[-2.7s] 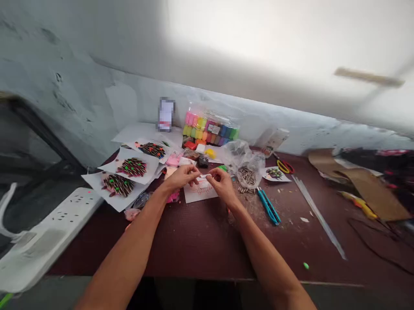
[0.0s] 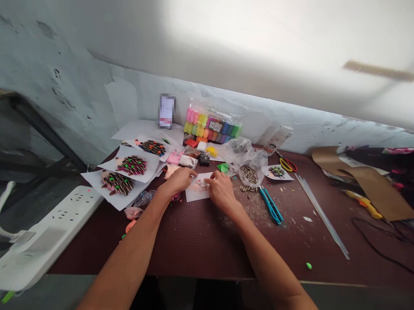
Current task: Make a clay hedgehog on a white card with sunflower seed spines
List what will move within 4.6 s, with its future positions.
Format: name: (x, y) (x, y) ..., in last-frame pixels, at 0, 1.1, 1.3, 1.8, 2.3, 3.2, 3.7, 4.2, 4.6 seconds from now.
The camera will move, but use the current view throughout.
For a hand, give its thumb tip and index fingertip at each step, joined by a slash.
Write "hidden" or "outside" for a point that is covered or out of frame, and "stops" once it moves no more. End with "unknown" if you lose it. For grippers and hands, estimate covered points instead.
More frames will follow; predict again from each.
right hand: (208, 183)/(204, 184) (207, 183)/(198, 181) (201, 185)/(197, 185) (204, 185)/(197, 184) (203, 186)/(196, 183) (207, 185)/(198, 179) (203, 189)/(199, 189) (206, 188)/(197, 184) (203, 185)/(196, 185)

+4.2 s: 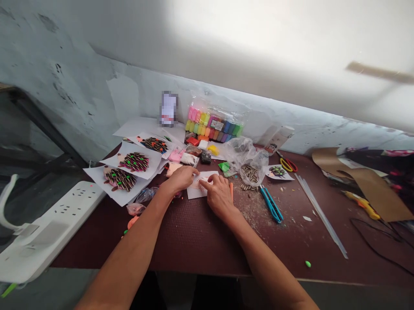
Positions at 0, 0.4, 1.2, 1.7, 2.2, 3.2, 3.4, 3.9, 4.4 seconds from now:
right hand: (207, 186)/(199, 182) (204, 183)/(197, 183) (208, 181)/(200, 179) (213, 181)/(203, 176) (208, 182)/(203, 180) (214, 182)/(205, 178) (214, 182)/(205, 175) (211, 183)/(200, 178) (210, 182)/(200, 176)

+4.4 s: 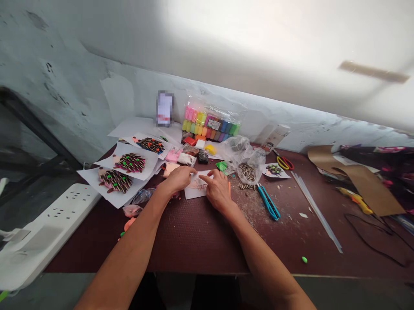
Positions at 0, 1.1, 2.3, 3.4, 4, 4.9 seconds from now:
right hand: (207, 181)/(198, 176) (212, 182)/(205, 179) (209, 185)/(204, 184) (207, 189)/(202, 188) (208, 185)/(200, 182) (209, 187)/(205, 187)

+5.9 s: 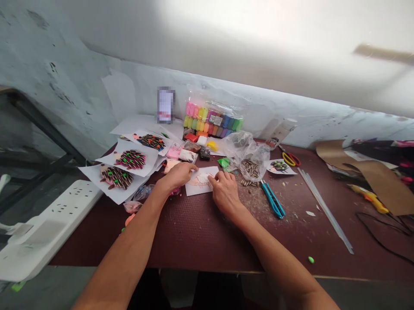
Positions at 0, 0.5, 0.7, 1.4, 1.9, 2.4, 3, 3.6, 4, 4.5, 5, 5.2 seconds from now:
left hand: (189, 171)/(197, 170) (189, 171)/(197, 170) (189, 171)/(197, 170) (190, 171)/(197, 170) (190, 171)/(197, 169) (195, 163)/(200, 162) (214, 173)/(217, 174) (213, 174)/(216, 170) (212, 177)/(206, 177) (212, 175)/(212, 175) (205, 168)/(200, 169) (204, 165)/(201, 163)
right hand: (213, 182)/(209, 179) (213, 183)/(211, 182) (214, 183)/(212, 182) (211, 185)/(207, 181) (208, 188)/(207, 190) (208, 185)/(201, 181) (206, 177)/(203, 181) (207, 177)/(204, 181) (208, 177)/(205, 174) (209, 176)/(207, 177) (213, 177)/(211, 179) (211, 178)/(208, 176)

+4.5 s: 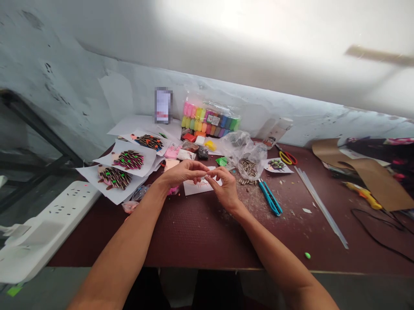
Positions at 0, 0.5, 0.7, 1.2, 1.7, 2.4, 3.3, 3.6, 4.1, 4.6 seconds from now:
left hand: (210, 174)/(210, 174) (203, 167)/(198, 168) (202, 165)/(199, 162) (197, 179)/(199, 177) (201, 178)/(201, 178) (199, 177)/(200, 178) (200, 175)/(200, 177) (198, 177)/(200, 177) (191, 164)/(197, 166) (189, 172)/(194, 172)
right hand: (207, 175)/(205, 176) (211, 176)/(209, 178) (209, 177)/(206, 175) (206, 181)/(204, 182) (205, 181)/(204, 183) (207, 182)/(201, 181) (199, 180)/(200, 181) stops

